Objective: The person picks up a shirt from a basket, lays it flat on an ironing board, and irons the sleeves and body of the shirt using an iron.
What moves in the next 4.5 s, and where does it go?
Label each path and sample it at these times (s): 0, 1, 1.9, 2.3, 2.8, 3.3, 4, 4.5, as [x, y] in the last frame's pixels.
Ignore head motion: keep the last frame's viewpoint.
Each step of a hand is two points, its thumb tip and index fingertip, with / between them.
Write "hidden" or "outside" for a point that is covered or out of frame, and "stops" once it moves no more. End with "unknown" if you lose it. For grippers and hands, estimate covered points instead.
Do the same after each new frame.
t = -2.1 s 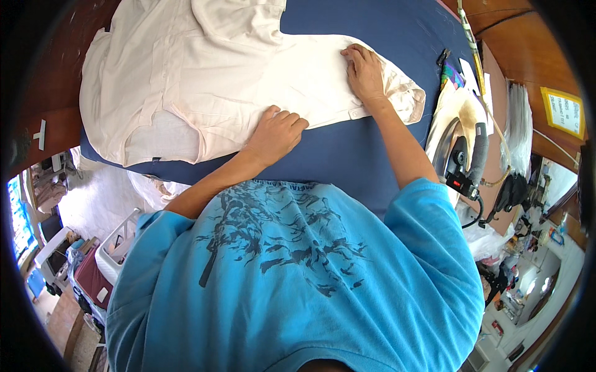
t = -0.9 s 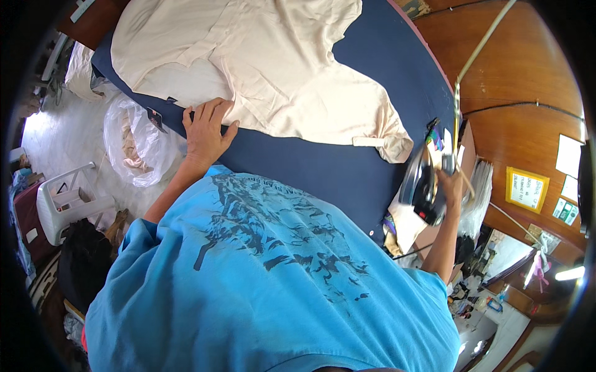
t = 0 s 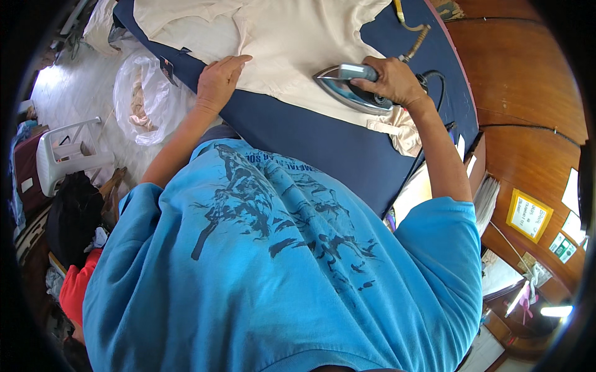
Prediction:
cream buttoned shirt: [279, 28] [279, 28] [279, 28] [279, 28] [279, 28] [279, 28] outside [274, 16]
steam iron: [356, 90] [342, 84] [389, 72] [388, 68] [394, 82] [361, 82] [414, 183] [435, 181]
left hand: [241, 65]/[249, 58] [239, 66]/[244, 57] [237, 69]/[241, 61] [237, 68]/[241, 60] [236, 68]/[240, 61] [239, 69]/[245, 61] [255, 97]/[261, 85] [246, 132]/[249, 126]
right hand: [354, 83]/[366, 72] [335, 83]/[338, 67] [386, 49]/[399, 52] [385, 39]/[399, 45] [389, 60]/[402, 60] [355, 83]/[364, 71] [419, 163]/[442, 146] [448, 166]/[470, 165]

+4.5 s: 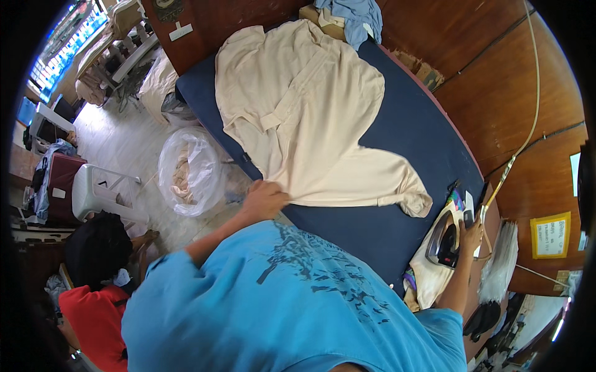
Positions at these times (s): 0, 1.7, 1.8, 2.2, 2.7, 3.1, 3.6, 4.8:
cream buttoned shirt: [307, 112] [520, 103] [357, 41] [325, 148] [315, 149] [316, 145] [318, 137] [320, 140]
navy and white hang tag: [289, 69] [289, 69] [289, 69] [289, 69] [289, 69] [289, 69] [294, 74] [277, 77]
right hand: [461, 224]/[481, 217] [570, 201]/[572, 186] [533, 216]/[533, 203] [372, 273]/[368, 279] [354, 290]/[352, 293] [361, 281]/[359, 284] [359, 283]/[357, 285] [377, 168]/[375, 167]

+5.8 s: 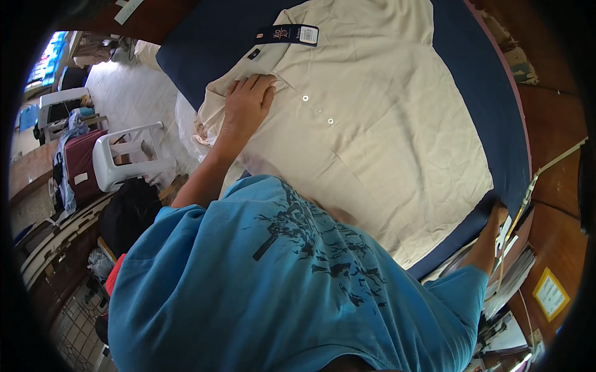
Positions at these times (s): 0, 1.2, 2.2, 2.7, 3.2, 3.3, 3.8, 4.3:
black thread snips: hidden [295, 58] [371, 105] [503, 205] [508, 195] stops
navy and white hang tag: [287, 35] [287, 35] [289, 33] [216, 21] [212, 35] stops
left hand: [269, 83]/[270, 74] [279, 49]/[278, 44] [265, 41]/[265, 17] [210, 14]/[189, 14] [397, 37]/[410, 31] [414, 46]/[426, 40] [434, 50]/[430, 43] [332, 1]/outside
right hand: [500, 198]/[500, 203] [300, 64]/[310, 62] [369, 117]/[376, 98] [499, 200]/[506, 196] [493, 180]/[494, 184] [495, 178]/[495, 182] [496, 173]/[495, 178] [471, 168]/[484, 161]

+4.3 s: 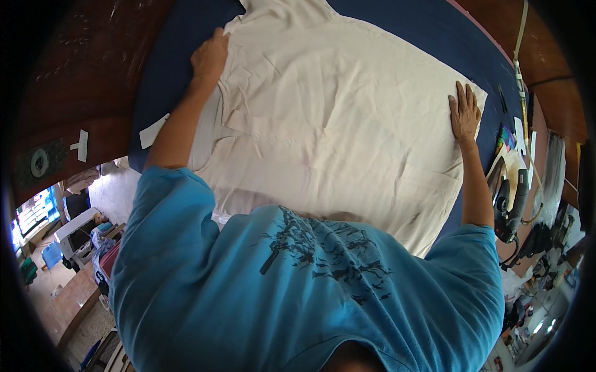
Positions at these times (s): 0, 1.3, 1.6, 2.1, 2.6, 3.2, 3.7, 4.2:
navy and white hang tag: [154, 131] [154, 131] [154, 131] [154, 131] [154, 131] [162, 99] [162, 106] [162, 106]
left hand: [228, 37]/[219, 40] [208, 119]/[208, 108] [205, 114]/[204, 102] [202, 109]/[195, 108] [229, 104]/[225, 88] [171, 107]/[163, 105] [297, 136]/[293, 123] [260, 104]/[245, 88]

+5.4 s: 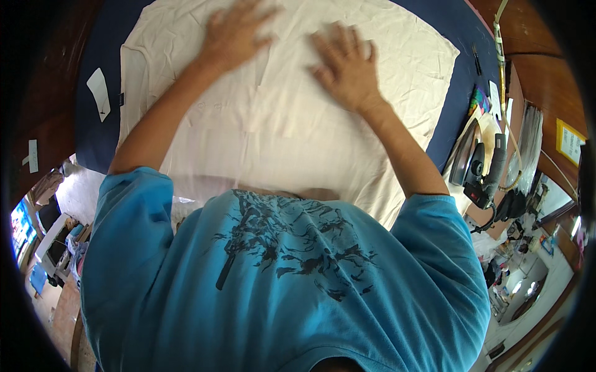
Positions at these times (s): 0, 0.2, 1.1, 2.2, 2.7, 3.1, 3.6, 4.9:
cream buttoned shirt: [279, 98] [279, 98] [279, 98] [279, 98] [273, 84] [269, 86] [264, 89] [274, 92]
steam iron: [477, 167] [477, 167] [477, 167] [325, 4] outside [184, 12] [166, 31] [126, 55]
left hand: [266, 38]/[273, 9] [275, 21]/outside [313, 22]/outside outside outside outside [137, 41]/[133, 43] [128, 138]/[125, 139]
right hand: [312, 67]/[316, 35] [313, 48]/[324, 18] [424, 87]/[439, 73] outside outside outside [144, 10]/outside [119, 39]/[133, 14]

